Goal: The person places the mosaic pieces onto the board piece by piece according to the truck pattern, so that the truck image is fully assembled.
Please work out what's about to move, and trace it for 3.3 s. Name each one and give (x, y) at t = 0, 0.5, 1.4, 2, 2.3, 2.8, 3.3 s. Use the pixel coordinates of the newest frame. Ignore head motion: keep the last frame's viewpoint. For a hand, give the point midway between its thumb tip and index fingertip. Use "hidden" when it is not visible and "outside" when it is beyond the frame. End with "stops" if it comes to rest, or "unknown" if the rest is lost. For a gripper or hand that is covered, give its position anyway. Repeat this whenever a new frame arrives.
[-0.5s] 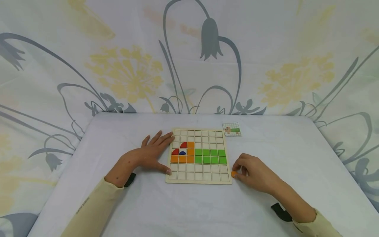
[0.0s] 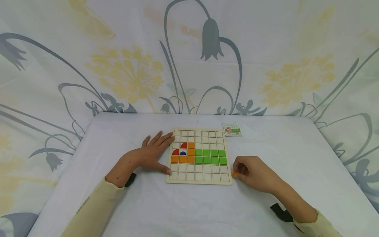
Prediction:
orange round mosaic piece: (235, 174) (219, 168) (215, 168) stops
right hand: (236, 173) (221, 167) (215, 169) (251, 165) (264, 176) (258, 175) unknown

